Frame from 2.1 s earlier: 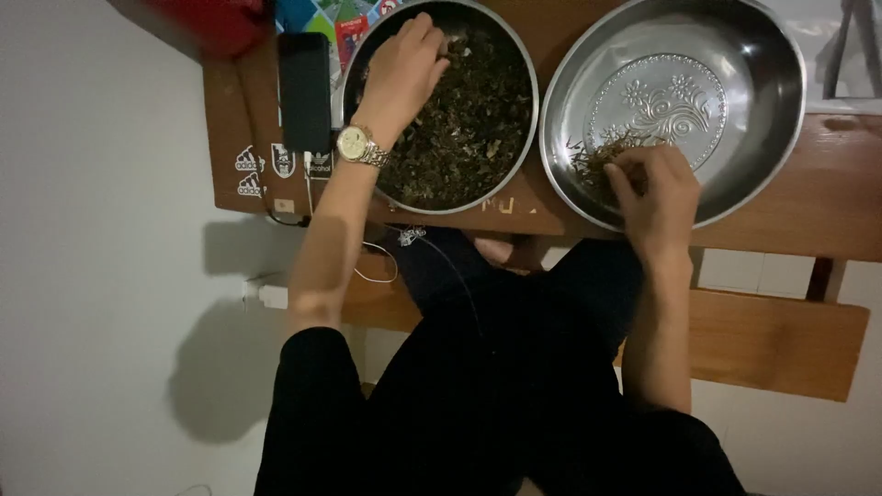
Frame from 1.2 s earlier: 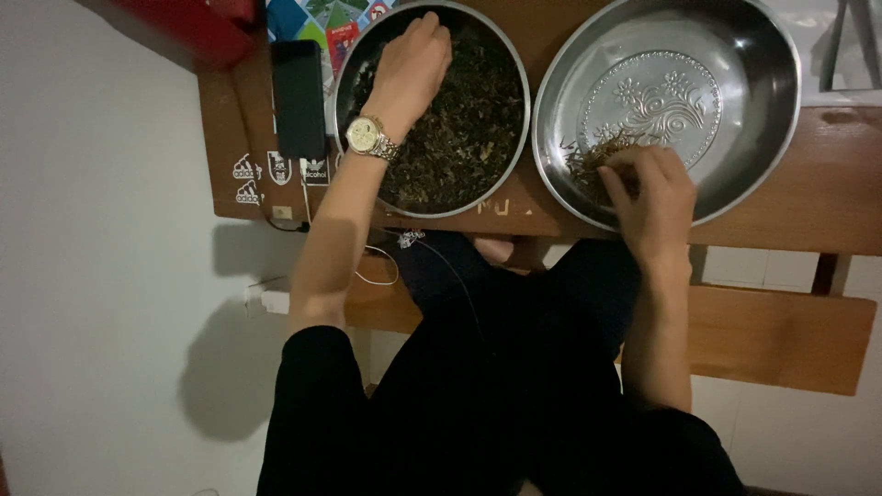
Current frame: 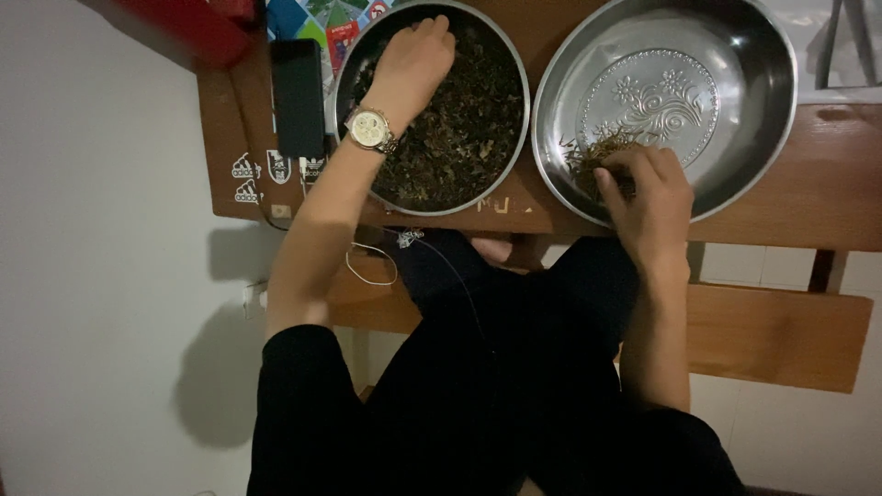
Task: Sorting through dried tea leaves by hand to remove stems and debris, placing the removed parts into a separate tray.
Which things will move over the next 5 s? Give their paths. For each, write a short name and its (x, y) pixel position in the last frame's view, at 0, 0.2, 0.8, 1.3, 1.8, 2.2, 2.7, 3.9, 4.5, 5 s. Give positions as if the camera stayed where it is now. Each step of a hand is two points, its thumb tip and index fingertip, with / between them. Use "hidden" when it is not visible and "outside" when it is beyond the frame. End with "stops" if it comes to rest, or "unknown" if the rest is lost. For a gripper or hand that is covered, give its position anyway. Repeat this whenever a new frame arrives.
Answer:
small dried tea stem: hidden hidden (530, 196) (549, 185) hidden hidden hidden hidden hidden hidden
left hand: (416, 64)/(439, 50) (419, 62)/(442, 46) (527, 196)/(517, 201) (476, 166)/(473, 176) (440, 142)/(429, 136) (429, 146)/(425, 141) (428, 142)/(427, 139) (423, 138)/(430, 134) (440, 148)/(436, 147) (445, 158)/(444, 165)
right hand: (601, 168)/(611, 163) (600, 169)/(608, 165) (528, 196)/(532, 188) (551, 188)/(556, 187) (633, 163)/(629, 157) (617, 170)/(617, 166) (603, 172)/(607, 170) (593, 171)/(598, 172) (578, 171)/(583, 167) (455, 154)/(457, 151)

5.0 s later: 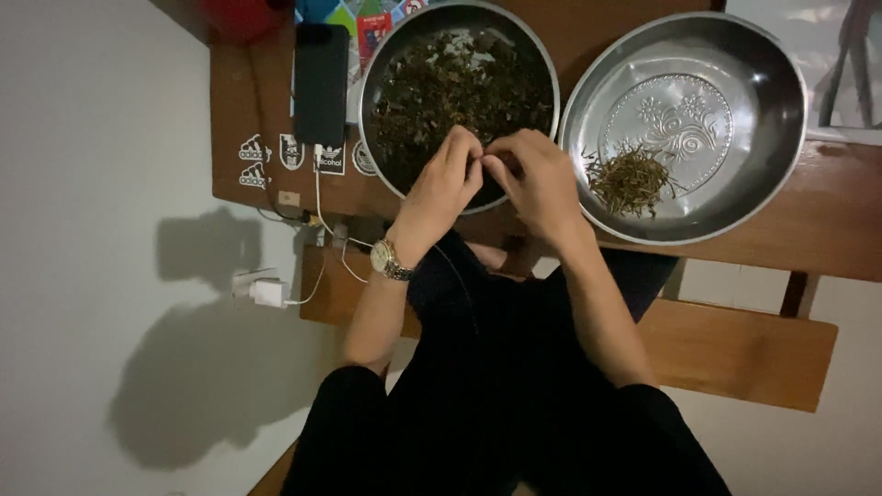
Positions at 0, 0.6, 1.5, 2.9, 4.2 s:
left hand: (475, 157)/(475, 163) (462, 167)/(461, 171) (453, 162)/(453, 165) (481, 140)/(475, 142) (474, 157)/(472, 167)
right hand: (484, 154)/(486, 151) (468, 157)/(473, 160) (497, 156)/(498, 161) (676, 141)/(668, 149) (486, 148)/(488, 148)

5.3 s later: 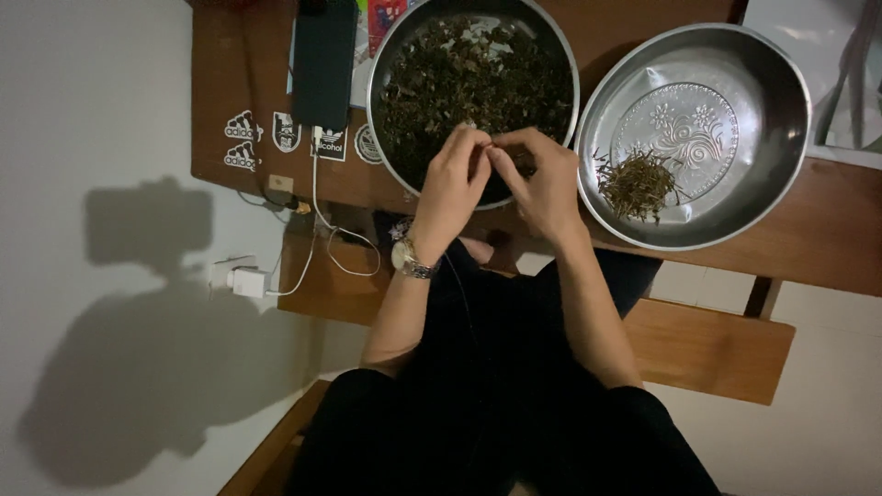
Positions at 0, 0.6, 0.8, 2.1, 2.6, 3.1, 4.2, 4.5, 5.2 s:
dried tea leaf with stem: (489, 143) (498, 145) (499, 144) (508, 144) (520, 133) (526, 143) (526, 154) (513, 153) (501, 161)
left hand: (486, 148)/(490, 148) (494, 149)/(497, 152) (496, 147)/(498, 150) (493, 145)/(496, 147) (515, 140)/(517, 139) (520, 150)/(520, 153) (518, 170)/(523, 156) (511, 159)/(506, 162) (486, 163)/(466, 182)
right hand: (491, 148)/(491, 139) (502, 144)/(504, 147) (505, 144)/(506, 146) (523, 132)/(523, 137) (518, 136)/(522, 132) (530, 143)/(529, 145) (529, 150)/(527, 160) (513, 152)/(519, 154) (504, 162)/(507, 157)

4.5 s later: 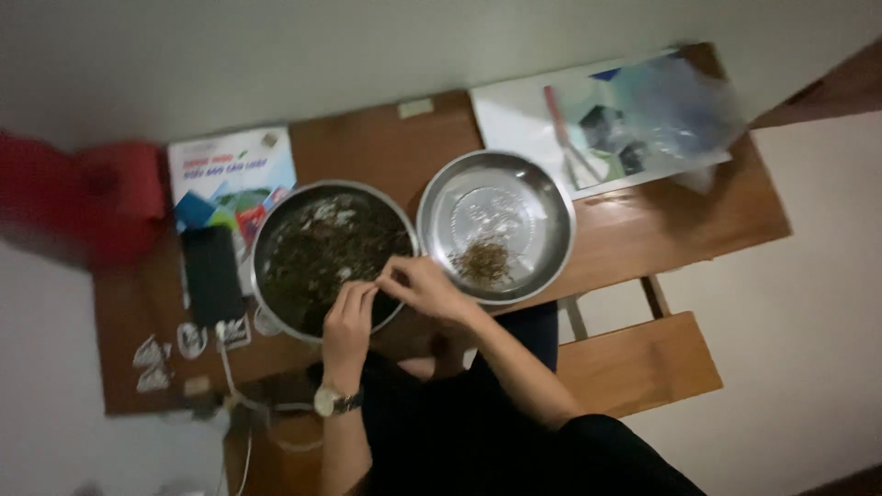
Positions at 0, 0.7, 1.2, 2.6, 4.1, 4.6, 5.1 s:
dried tea leaf with stem: (378, 282) (374, 291) (396, 276) hidden hidden hidden hidden
left hand: (377, 288)/(375, 291) (361, 298)/(351, 318) (334, 296)/(334, 300) (300, 232)/(296, 228) (340, 284)/(327, 270) (305, 280)/(321, 258) (308, 272)/(321, 253)
right hand: (377, 282)/(383, 281) (377, 291)/(378, 286) (398, 271)/(397, 275) (400, 276)/(405, 284) stops

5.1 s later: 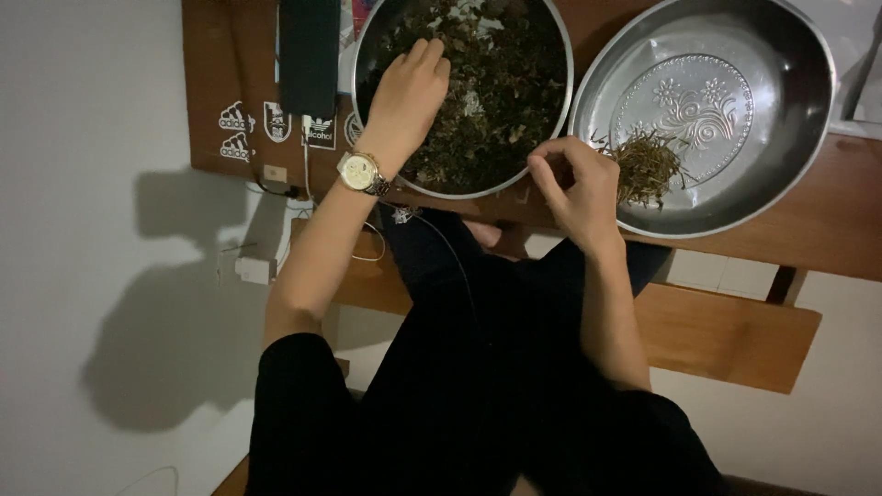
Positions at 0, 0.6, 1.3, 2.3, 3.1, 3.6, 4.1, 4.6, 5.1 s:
left hand: (417, 87)/(439, 68) (414, 105)/(439, 84) (506, 177)/(512, 179) (446, 113)/(436, 83) (420, 94)/(442, 82) (426, 89)/(440, 74) (474, 115)/(474, 124) (508, 160)/(511, 164) (513, 162)/(513, 168)
right hand: (534, 154)/(533, 161) (535, 155)/(533, 162) (511, 167)/(515, 167) (660, 132)/(665, 136) (643, 134)/(648, 137) (639, 135)/(643, 141) (568, 146)/(575, 140) (515, 154)/(517, 149) (523, 153)/(525, 157)

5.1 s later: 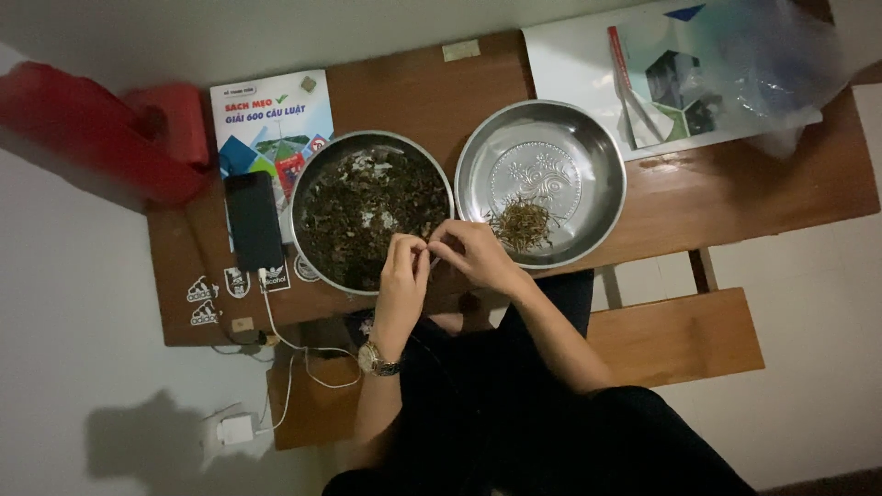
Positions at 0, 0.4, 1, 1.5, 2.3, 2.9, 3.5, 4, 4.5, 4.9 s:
dried tea leaf with stem: (427, 244) (427, 247) (417, 264) (436, 267) hidden hidden hidden hidden hidden hidden
left hand: (422, 251)/(423, 255) (421, 251)/(422, 256) (415, 262)/(414, 266) (433, 271)/(430, 275) (338, 213)/(337, 211) (365, 216)/(354, 207) (336, 221)/(353, 218) (360, 213)/(364, 204) (341, 224)/(361, 208) (351, 213)/(361, 205)
right hand: (426, 242)/(430, 245) (427, 241)/(426, 243) (507, 216)/(512, 209) (435, 267)/(436, 265) (516, 212)/(517, 208) (517, 214)/(518, 212) (514, 218)/(517, 216) (509, 220)/(510, 218) stops

